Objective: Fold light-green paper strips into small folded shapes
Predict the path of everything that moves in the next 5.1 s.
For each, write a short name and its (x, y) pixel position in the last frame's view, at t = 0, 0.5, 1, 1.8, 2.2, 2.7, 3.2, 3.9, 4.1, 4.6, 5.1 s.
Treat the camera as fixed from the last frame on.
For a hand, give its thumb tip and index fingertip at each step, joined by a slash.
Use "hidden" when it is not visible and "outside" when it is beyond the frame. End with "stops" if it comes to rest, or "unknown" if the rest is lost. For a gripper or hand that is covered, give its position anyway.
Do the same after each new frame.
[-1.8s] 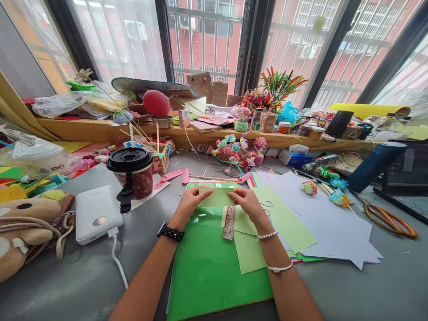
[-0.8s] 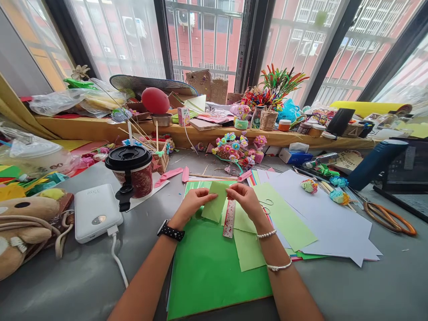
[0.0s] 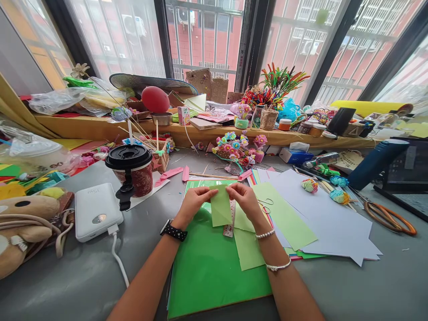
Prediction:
light-green paper piece: (221, 206) (221, 207) (220, 208) (219, 212) (218, 211) (218, 203) (220, 204) (226, 193) (224, 192) (224, 184) (225, 184)
left hand: (219, 191)/(216, 200) (218, 190)/(218, 195) (216, 188)/(218, 190) (217, 190)/(220, 194) (222, 194)/(219, 198) (222, 197)/(222, 198) (221, 199)/(220, 204) (219, 193)/(217, 198) (216, 190)/(214, 194) (215, 190)/(213, 192) (214, 189)/(213, 191)
right hand: (227, 189)/(227, 192) (227, 190)/(227, 194) (227, 189)/(226, 194) (224, 192)/(225, 196) (225, 191)/(225, 196) (229, 187)/(228, 192) (228, 190)/(229, 193) (238, 182)/(237, 184) stops

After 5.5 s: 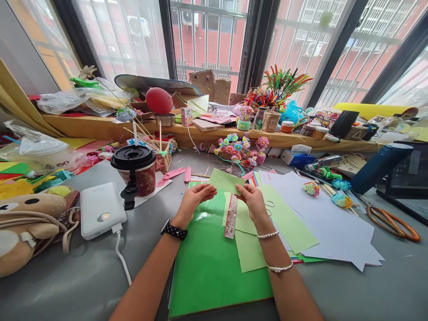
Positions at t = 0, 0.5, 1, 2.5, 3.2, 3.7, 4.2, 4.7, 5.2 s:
light-green paper piece: (226, 182) (223, 194) (224, 205) (225, 214) (224, 206) (226, 207) (223, 202) (228, 197) (221, 190)
left hand: (213, 186)/(214, 188) (212, 187)/(212, 189) (216, 191)/(216, 191) (222, 203)/(221, 207) (219, 196)/(220, 199) (217, 193)/(218, 191) (215, 194)/(215, 198) (209, 185)/(209, 183) (213, 188)/(214, 190)
right hand: (237, 186)/(239, 191) (234, 185)/(229, 190) (228, 194)/(227, 197) (228, 203)/(227, 207) (227, 196)/(226, 198) (230, 196)/(228, 198) (238, 186)/(234, 189) (237, 188)/(235, 189) (230, 192)/(228, 195)

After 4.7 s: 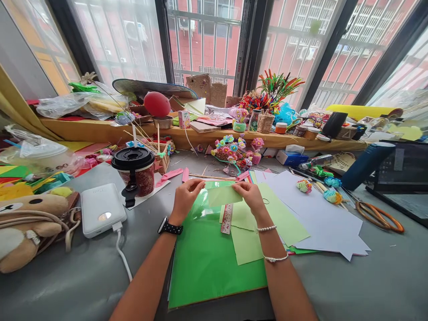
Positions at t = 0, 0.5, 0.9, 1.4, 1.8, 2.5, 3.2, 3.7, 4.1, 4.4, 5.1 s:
light-green paper piece: (224, 195) (218, 189) (220, 190) (220, 192) (224, 192) (223, 197) (224, 197) (224, 197) (224, 197) (225, 197) (223, 209)
left hand: (206, 184)/(206, 182) (210, 186)/(211, 189) (218, 194)/(217, 180) (217, 190)/(216, 179) (220, 190)/(220, 184) (221, 190)/(224, 186) (221, 191)/(225, 185) (221, 191)/(226, 185) (221, 192)/(226, 185) (219, 189)/(222, 186) (219, 191)/(221, 190)
right hand: (233, 186)/(232, 188) (226, 190)/(224, 193) (222, 192)/(225, 197) (226, 188)/(229, 194) (228, 185)/(227, 182) (228, 186)/(222, 184) (227, 185)/(224, 184) (228, 185)/(224, 185) (228, 185)/(224, 185) (227, 185)/(225, 186) (227, 188)/(225, 190)

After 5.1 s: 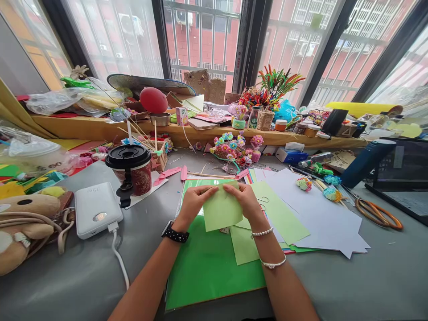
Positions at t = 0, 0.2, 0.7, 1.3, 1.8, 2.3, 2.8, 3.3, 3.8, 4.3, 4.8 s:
light-green paper piece: (222, 208) (222, 208) (222, 207) (219, 198) (220, 197) (219, 193) (218, 193) (219, 194) (219, 194) stops

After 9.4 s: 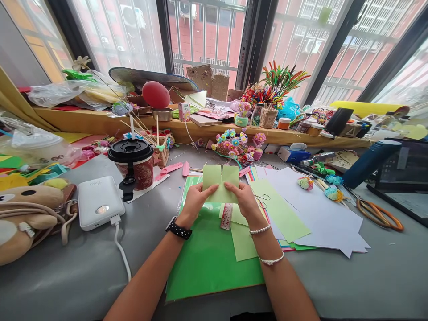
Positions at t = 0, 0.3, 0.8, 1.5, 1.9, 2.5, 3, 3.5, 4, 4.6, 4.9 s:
light-green paper piece: (221, 185) (221, 184) (220, 183) (220, 184) (210, 178) (209, 178) (210, 182) (213, 190) (215, 194) (218, 190) (219, 190)
light-green paper piece: hidden hidden hidden hidden (230, 178) (231, 178) (236, 177) (218, 185) (220, 185) (220, 189) (219, 188)
right hand: (226, 184)/(224, 183) (226, 184)/(223, 182) (225, 185)/(223, 185) (226, 185)/(224, 184) (226, 184)/(224, 184) (228, 182)/(226, 182) (234, 177)/(229, 181) (225, 184)/(226, 193) (226, 186)/(226, 189) (225, 186)/(224, 189) (226, 182)/(222, 184)

